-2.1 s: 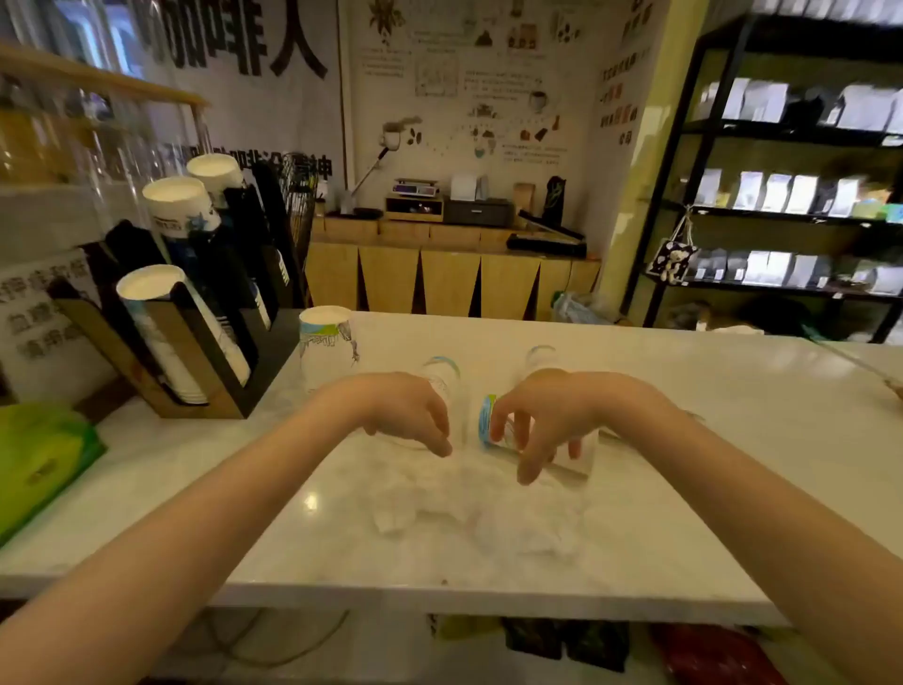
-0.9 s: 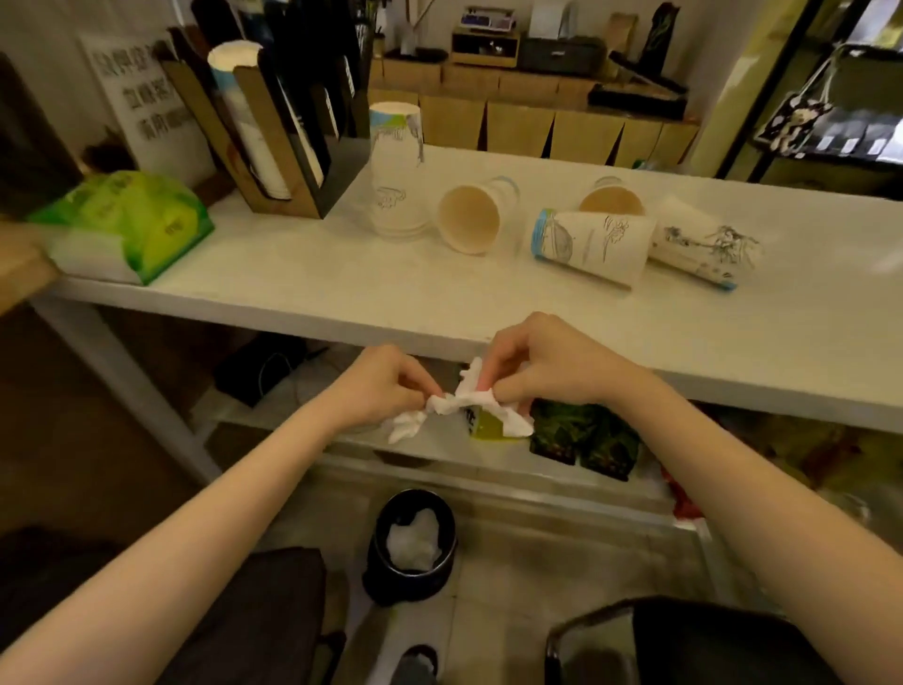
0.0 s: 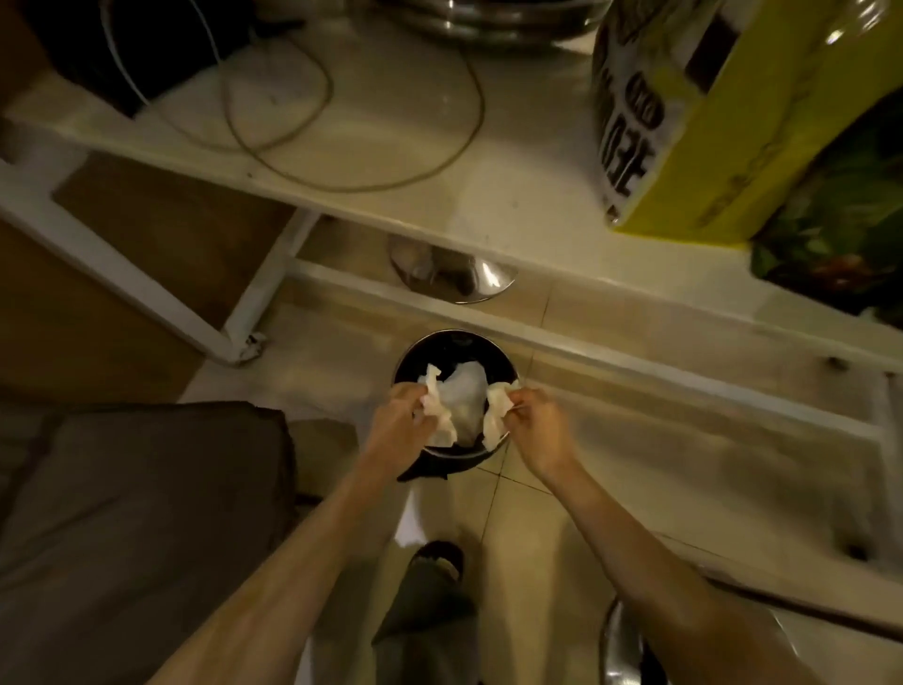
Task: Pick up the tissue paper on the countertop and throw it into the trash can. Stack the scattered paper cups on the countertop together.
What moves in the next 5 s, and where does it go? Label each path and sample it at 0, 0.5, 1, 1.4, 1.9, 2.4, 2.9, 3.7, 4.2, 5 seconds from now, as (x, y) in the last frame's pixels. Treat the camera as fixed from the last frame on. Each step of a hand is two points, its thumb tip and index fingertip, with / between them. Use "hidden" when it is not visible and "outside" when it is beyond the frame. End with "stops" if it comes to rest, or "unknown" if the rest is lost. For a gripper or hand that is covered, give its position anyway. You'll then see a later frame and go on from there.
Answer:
crumpled white tissue: (497, 414) (468, 401) hidden hidden hidden hidden hidden hidden hidden hidden
left hand: (432, 418)/(426, 400) (441, 421)/(431, 387) (539, 347)/(531, 273) unknown
right hand: (509, 415)/(503, 401) (482, 413)/(481, 384) (552, 337)/(558, 280) unknown

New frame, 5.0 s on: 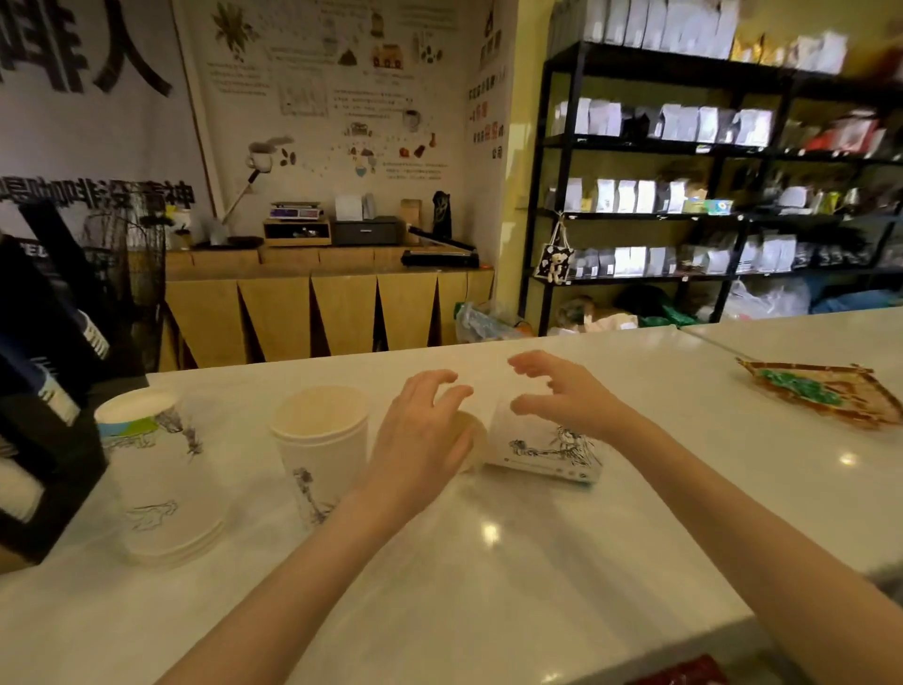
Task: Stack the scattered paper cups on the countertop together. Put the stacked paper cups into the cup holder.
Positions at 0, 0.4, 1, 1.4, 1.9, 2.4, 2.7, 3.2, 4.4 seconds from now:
white paper cup with black drawing: (323, 466) (323, 466) (323, 466) (323, 466) (323, 466) (318, 478) (321, 479) (323, 475) (93, 304)
white paper cup with blue base: (471, 441) (456, 429) (447, 343) (299, 312) (319, 401) hidden hidden hidden hidden
white printed paper cup with blue patch: (546, 446) (529, 440) (520, 411) (459, 366) (397, 228) (325, 336) (318, 381) (325, 397) hidden
left hand: (470, 427)/(468, 385) (438, 420)/(451, 391) (424, 288)/(428, 271) (265, 236)/(272, 214) (290, 363)/(300, 356) (263, 383)/(289, 383) (275, 369)/(295, 371) (352, 421)/(339, 358) (162, 402)/(89, 347)
right hand: (506, 402)/(505, 359) (519, 465)/(525, 395) (504, 435)/(521, 373) (442, 385)/(466, 322) (385, 239)/(422, 194) (319, 355)/(348, 282) (312, 425)/(331, 346) (320, 513)/(331, 406) (99, 281)/(142, 204)

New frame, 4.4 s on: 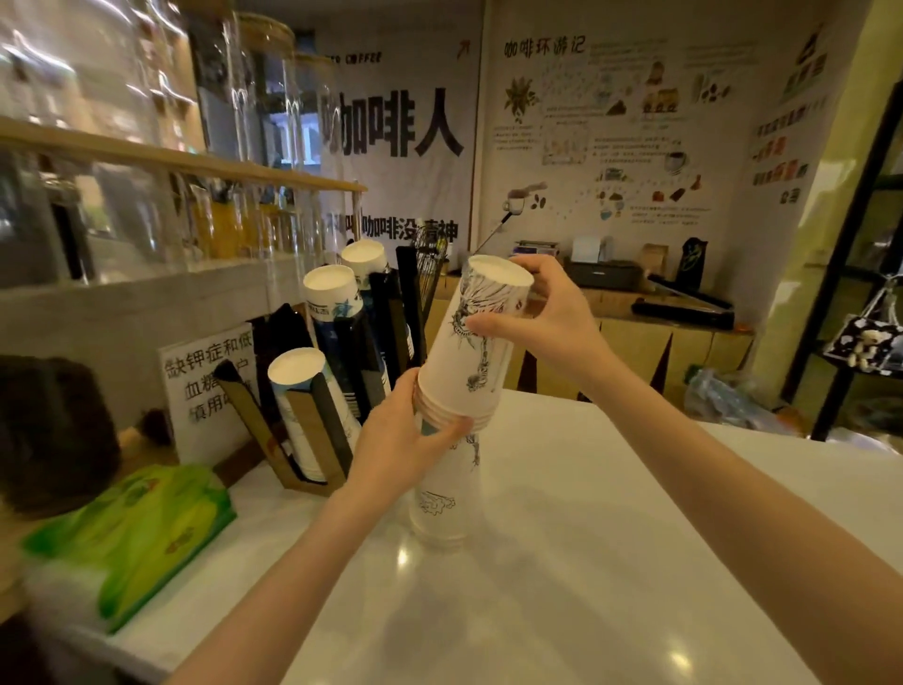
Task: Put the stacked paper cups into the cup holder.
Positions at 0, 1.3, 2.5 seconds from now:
white paper cup with black drawing: (474, 339) (448, 443) (260, 236)
short stack of paper cups with green and blue band: (447, 487) (447, 525) (272, 353)
left hand: (475, 418)/(435, 361) (463, 550)/(428, 458) (293, 348)/(274, 280)
right hand: (469, 318)/(501, 260) (453, 520)/(461, 460) (267, 306)/(297, 271)

